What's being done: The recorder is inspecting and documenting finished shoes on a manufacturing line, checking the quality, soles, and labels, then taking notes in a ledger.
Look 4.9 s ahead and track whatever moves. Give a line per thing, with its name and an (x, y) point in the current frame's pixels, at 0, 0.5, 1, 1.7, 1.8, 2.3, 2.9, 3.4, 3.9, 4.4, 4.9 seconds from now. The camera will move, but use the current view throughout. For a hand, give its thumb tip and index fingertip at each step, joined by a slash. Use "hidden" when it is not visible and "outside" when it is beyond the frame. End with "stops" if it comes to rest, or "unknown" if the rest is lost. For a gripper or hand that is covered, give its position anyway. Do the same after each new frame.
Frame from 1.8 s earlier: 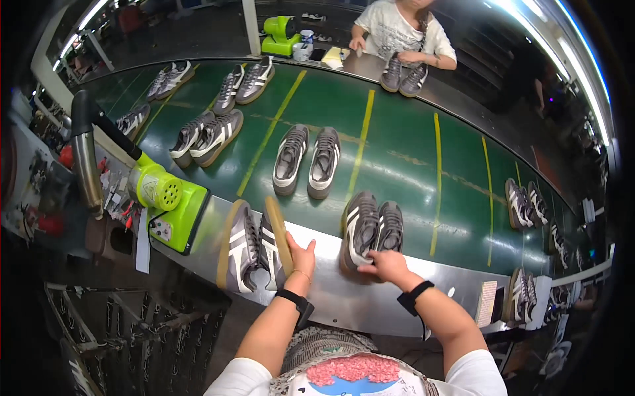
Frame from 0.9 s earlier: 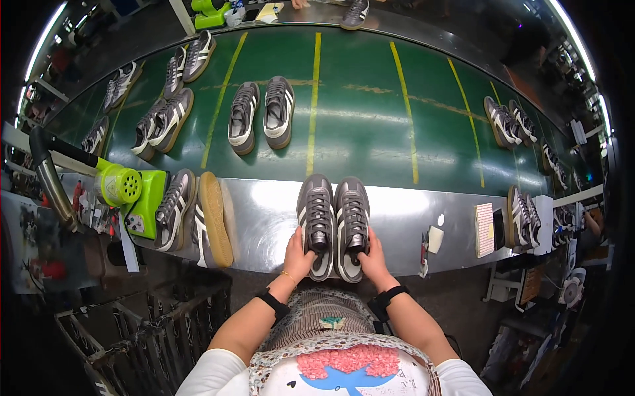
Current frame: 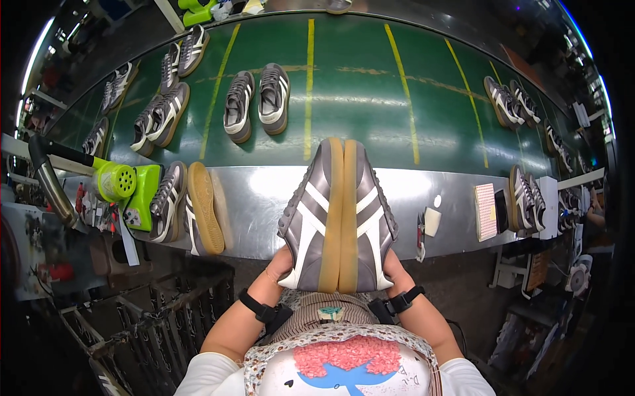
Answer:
grey sneaker with white stripes: (314, 218) (310, 215) (306, 213) (303, 212) (298, 214) (297, 211) (302, 204) (300, 196) (283, 213) (280, 195) (326, 185)
grey sneaker with white stripes: (365, 218) (364, 216) (349, 215) (348, 215) (350, 215) (342, 218) (340, 210) (329, 201) (324, 202) (326, 199) (355, 177)
left hand: (307, 242)/(317, 234) (300, 248)/(307, 233) (293, 229)/(288, 213) (289, 217)/(288, 203) (281, 212)/(287, 206) (283, 211)/(303, 208) (274, 203)/(293, 203) (290, 253)/(288, 238) (255, 255)/(258, 237) (265, 261)/(265, 247) (264, 247)/(265, 237)
right hand: (365, 241)/(358, 231) (368, 244)/(359, 232) (360, 234)/(367, 217) (362, 221)/(365, 208) (365, 218)/(367, 206) (358, 211)/(333, 207) (359, 210)/(339, 207) (343, 232)/(348, 221) (326, 242)/(326, 232) (310, 249)/(309, 228) (329, 241)/(334, 228)

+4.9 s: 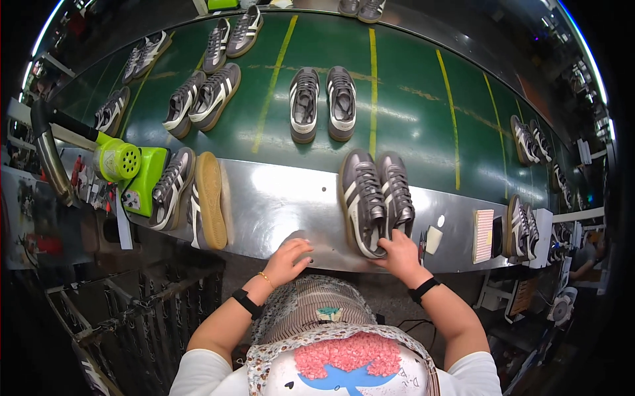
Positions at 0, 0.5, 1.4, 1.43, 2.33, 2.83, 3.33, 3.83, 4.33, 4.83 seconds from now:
grey sneaker with white stripes: (362, 203) (466, 121) stops
grey sneaker with white stripes: (396, 197) (483, 138) stops
grey sneaker with white stripes: (305, 104) (305, 104) (316, 221) (317, 220) (318, 222) (313, 222) (308, 223) (311, 225) (308, 228) (304, 227)
grey sneaker with white stripes: (341, 103) (341, 103) (353, 225) (353, 225) (371, 225) (403, 234) (383, 227) (382, 229) stops
left hand: (309, 261)/(312, 250) (273, 273)/(273, 265) (313, 245)/(299, 215) (312, 244)/(299, 215) (309, 237)/(322, 232) (259, 233)/(307, 219) (280, 213)/(300, 216) (286, 218)/(300, 207) (287, 212)/(302, 207) (283, 204)/(303, 207)
right hand: (378, 259)/(386, 245) (350, 151)/(340, 121) (361, 260)/(379, 239) (358, 258)/(376, 235) (368, 248)/(358, 239) (434, 258)/(392, 229) (406, 232)/(394, 215) (400, 238)/(393, 214) (400, 232)/(389, 216) (402, 225)/(385, 218)

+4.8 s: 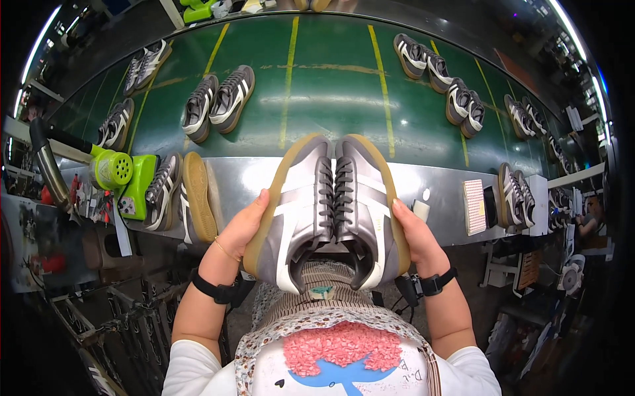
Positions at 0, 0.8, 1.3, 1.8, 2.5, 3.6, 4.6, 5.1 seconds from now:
grey sneaker with white stripes: (293, 213) (310, 209) (305, 206) (299, 208) (294, 194) (294, 194) (356, 168) (417, 94)
grey sneaker with white stripes: (368, 211) (360, 209) (353, 206) (351, 210) (367, 201) (358, 200) (384, 159) (435, 94)
left hand: (267, 190)/(290, 193) (288, 202)/(318, 195) (294, 198)/(315, 191) (297, 196)/(316, 191) (332, 234)/(330, 223) (326, 218)/(324, 222) (280, 230)/(279, 222) (274, 203)/(268, 190)
right hand: (393, 203)/(375, 198) (376, 203)/(350, 196) (371, 199)/(348, 194) (379, 201)/(352, 196) (392, 199)/(372, 191) (381, 199)/(365, 196) (365, 218)/(365, 204) (351, 232)/(351, 215)

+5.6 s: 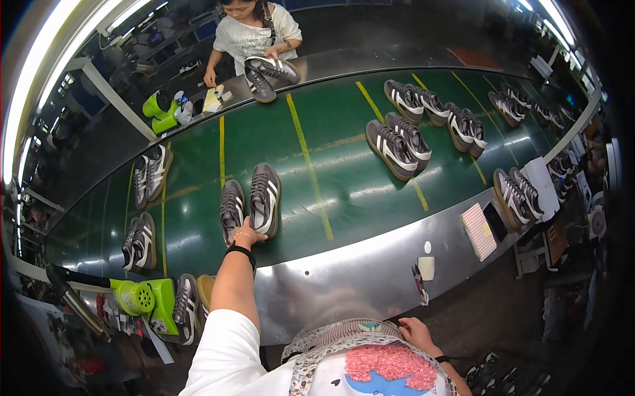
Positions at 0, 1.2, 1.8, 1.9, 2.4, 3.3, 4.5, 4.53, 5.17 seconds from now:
grey sneaker with white stripes: (232, 210) (331, 290) (328, 294) (325, 294) (325, 297) (316, 291) (313, 293) (312, 293) (307, 302)
grey sneaker with white stripes: (264, 200) (366, 269) (375, 281) (373, 281) (374, 283) (365, 281) (352, 285) (352, 284) (357, 294)
left hand: (269, 237)/(250, 216) (329, 316)/(318, 302) (319, 321)/(322, 306) (320, 319)/(325, 307) (322, 323)/(326, 309) (314, 335)/(299, 300) (297, 302)/(298, 293) (297, 302)/(297, 293) (294, 310)/(307, 304)
right hand: (401, 330)/(402, 322) (380, 298)/(390, 275) (382, 308)/(377, 292) (380, 310)/(375, 294) (376, 314)/(368, 302) (375, 322)/(377, 288) (362, 297)/(365, 282) (362, 296)/(365, 282) (363, 296)/(342, 297)

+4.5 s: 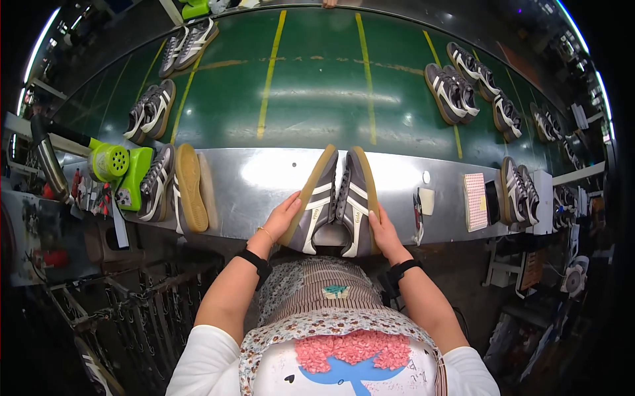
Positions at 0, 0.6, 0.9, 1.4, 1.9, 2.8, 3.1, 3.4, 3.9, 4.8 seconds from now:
grey sneaker with white stripes: (313, 200) (314, 200) (315, 201) (311, 202) (259, 172) (251, 170) (248, 170) (244, 168) (255, 189) (233, 181)
grey sneaker with white stripes: (357, 202) (369, 206) (364, 207) (361, 208) (392, 187) (390, 186) (389, 185) (389, 184) (370, 196) (313, 195)
black thread snips: (417, 215) (417, 215) (417, 215) (417, 215) hidden hidden hidden hidden hidden (396, 206)
left hand: (298, 201)/(299, 194) (304, 199)/(321, 195) (307, 197)/(322, 194) (288, 194)/(317, 190) (262, 189)/(266, 189) (256, 188)/(260, 186) (254, 190)/(257, 187) (254, 191)/(253, 185) (247, 200)/(234, 193) (289, 252)/(291, 229)
right hand: (370, 213)/(374, 202) (383, 205)/(361, 199) (382, 204)/(356, 196) (378, 203)/(351, 195) (398, 202)/(390, 202) (391, 203)/(385, 201) (387, 201)/(383, 198) (381, 200)/(380, 196) (384, 213)/(368, 198) (385, 217)/(398, 205)

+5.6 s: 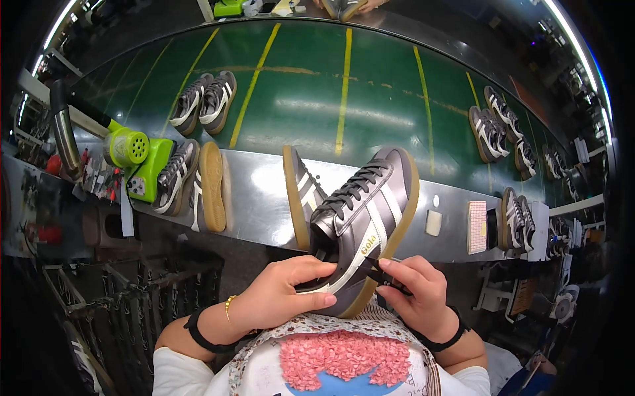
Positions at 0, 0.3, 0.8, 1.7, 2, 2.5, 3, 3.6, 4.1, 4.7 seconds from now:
grey sneaker with white stripes: (303, 193) (303, 193) (303, 193) (303, 193) (303, 193) (303, 193) (289, 179) (281, 183) (309, 183) (402, 100)
grey sneaker with white stripes: (364, 228) (352, 229) (347, 227) (337, 234) (345, 234) (334, 182) (331, 186) (339, 185) (337, 184) (424, 102)
black thread snips: (382, 274) (356, 282) (342, 279) (340, 284) (340, 280) (372, 228) (366, 220) stops
left hand: (334, 304)/(336, 272) (321, 306)/(325, 273) (309, 302)/(316, 271) (301, 303)/(308, 271) (307, 299)/(313, 269) (329, 226)/(332, 210) (288, 225)/(294, 210) (280, 236)/(284, 230) (270, 210)/(262, 202) (257, 198)/(240, 188)
right hand: (377, 292)/(383, 263) (360, 300)/(358, 276) (347, 294)/(343, 272) (338, 296)/(338, 276) (341, 294)/(345, 272) (370, 235)/(379, 222) (341, 225)/(357, 207) (332, 233)/(330, 227) (309, 235)/(313, 225) (350, 185)/(359, 163)

